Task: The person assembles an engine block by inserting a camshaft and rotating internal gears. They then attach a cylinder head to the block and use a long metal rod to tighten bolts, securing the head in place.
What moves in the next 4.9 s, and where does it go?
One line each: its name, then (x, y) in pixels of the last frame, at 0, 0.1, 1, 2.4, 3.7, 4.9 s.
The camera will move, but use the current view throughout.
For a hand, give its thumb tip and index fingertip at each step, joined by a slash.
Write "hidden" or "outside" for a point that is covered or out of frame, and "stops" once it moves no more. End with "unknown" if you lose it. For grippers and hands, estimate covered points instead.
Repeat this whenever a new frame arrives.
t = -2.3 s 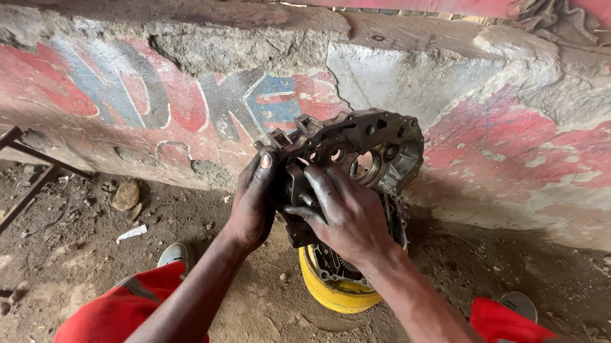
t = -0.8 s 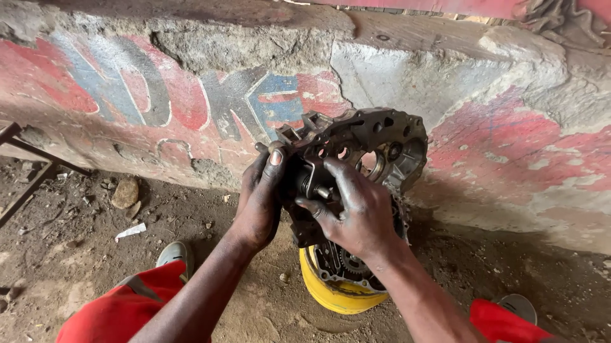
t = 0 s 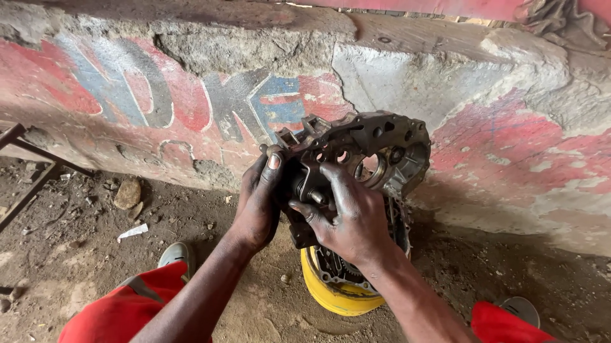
grey metal crankcase half: (351, 166) (351, 165) (351, 166) (346, 156) (346, 175) (419, 211)
steel shaft with spring and lever: (307, 191) (309, 192) (311, 187) (315, 188) (331, 193) (321, 207)
left hand: (279, 154)/(296, 158) (280, 151)/(297, 158) (291, 151)/(310, 158) (321, 170)/(303, 152) (314, 192)/(297, 165) (357, 329)/(362, 234)
right hand: (291, 200)/(312, 165) (289, 200)/(313, 167) (287, 194)/(311, 163) (302, 191)/(319, 168) (417, 160)/(419, 163) (533, 124)/(476, 140)

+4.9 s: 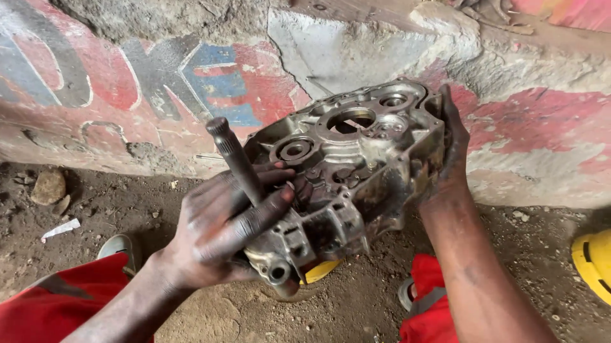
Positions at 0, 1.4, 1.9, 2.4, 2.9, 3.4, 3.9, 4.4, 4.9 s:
grey metal crankcase half: (344, 171) (345, 205) (316, 198) (306, 184) (301, 192) (299, 189) (301, 190) stops
steel shaft with spring and lever: (243, 171) (330, 268) (332, 274) (327, 238) (326, 237) (320, 230) (323, 225) (337, 222) (336, 227)
left hand: (285, 284)/(285, 195) (245, 165)/(260, 147) (272, 182)/(275, 192) (273, 166)/(276, 190) (264, 177)/(267, 201) (263, 172)/(266, 200) (266, 168)/(269, 201) (279, 187)/(277, 204) (279, 198)/(281, 195)
right hand: (441, 86)/(397, 103) (391, 241)/(371, 220) (362, 197)/(343, 200) (355, 179)/(357, 184) (345, 182)/(342, 191) (328, 181)/(324, 193) (330, 177)/(327, 190) (335, 183)/(332, 196) (334, 190)/(337, 198)

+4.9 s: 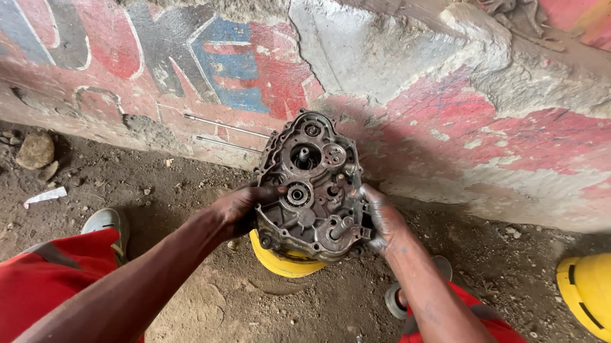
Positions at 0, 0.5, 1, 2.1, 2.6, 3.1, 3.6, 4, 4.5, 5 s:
left hand: (284, 192)/(285, 189) (289, 194)/(285, 189) (285, 192)/(281, 191) (284, 192)/(281, 192) (301, 184)/(284, 184) (297, 183)/(285, 186) (299, 188)/(286, 190) (302, 185)/(287, 191) (301, 186)/(288, 192) (299, 181)/(288, 188)
right hand: (343, 191)/(344, 199) (344, 192)/(342, 199) (351, 189)/(351, 195) (351, 196)/(350, 184) (349, 197)/(348, 184) (345, 195)/(347, 191) (356, 192)/(355, 187) (357, 199)/(359, 188) (357, 196)/(359, 181) (359, 200)/(364, 182)

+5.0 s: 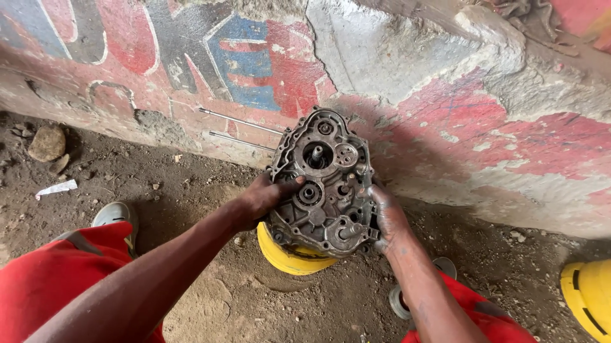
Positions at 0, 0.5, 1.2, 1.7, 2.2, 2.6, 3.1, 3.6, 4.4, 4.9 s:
left hand: (312, 179)/(299, 186) (307, 183)/(295, 187) (301, 185)/(276, 194) (328, 131)/(331, 124) (330, 129)/(328, 127) (325, 121)/(321, 114) (327, 115)/(323, 114) (328, 112)/(324, 114) (324, 113)/(320, 113) (295, 158)/(278, 170)
right hand: (369, 199)/(373, 183) (368, 181)/(376, 173) (368, 177)/(373, 173) (356, 169)/(368, 170) (359, 172)/(370, 172) (352, 164)/(364, 167) (361, 99)/(377, 99) (351, 98)/(363, 104) (340, 106)/(358, 91) (356, 174)/(376, 167)

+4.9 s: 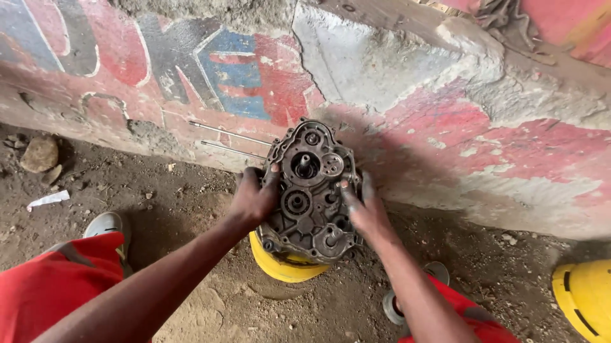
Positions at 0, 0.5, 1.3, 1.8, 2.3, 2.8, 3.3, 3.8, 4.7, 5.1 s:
left hand: (282, 165)/(267, 176) (291, 170)/(281, 185) (279, 168)/(270, 181) (279, 168)/(270, 182) (278, 170)/(271, 184) (279, 172)/(268, 168) (278, 171)/(264, 165) (280, 172)/(265, 168) (275, 171)/(264, 167) (294, 80)/(272, 51)
right hand: (342, 180)/(363, 173) (341, 185)/(351, 182) (347, 175)/(350, 180) (346, 181)/(345, 187) (350, 179)/(346, 191) (345, 182)/(346, 187) (330, 153)/(345, 127) (330, 146)/(346, 119) (328, 148)/(340, 121) (339, 141)/(349, 118)

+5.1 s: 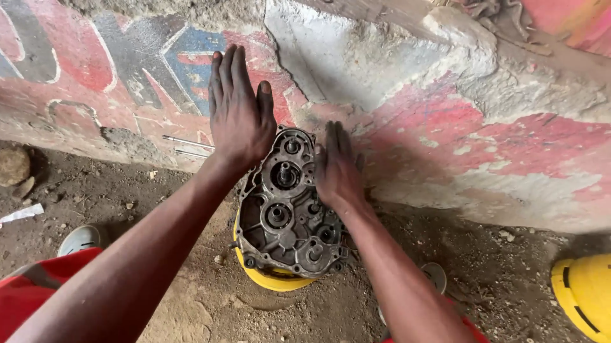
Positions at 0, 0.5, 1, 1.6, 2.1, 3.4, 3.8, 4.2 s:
left hand: (263, 82)/(238, 49) (271, 131)/(261, 118) (266, 164)/(250, 142) (268, 176)/(244, 185) (264, 182)/(248, 193) (256, 178)/(244, 188) (282, 300)/(290, 292) (304, 284)/(304, 271)
right hand: (320, 146)/(331, 121) (334, 93)/(363, 62) (337, 129)/(346, 123) (321, 161)/(344, 136) (328, 198)/(348, 195) (308, 226)/(288, 244) (301, 232)/(290, 239) (300, 225)/(293, 234)

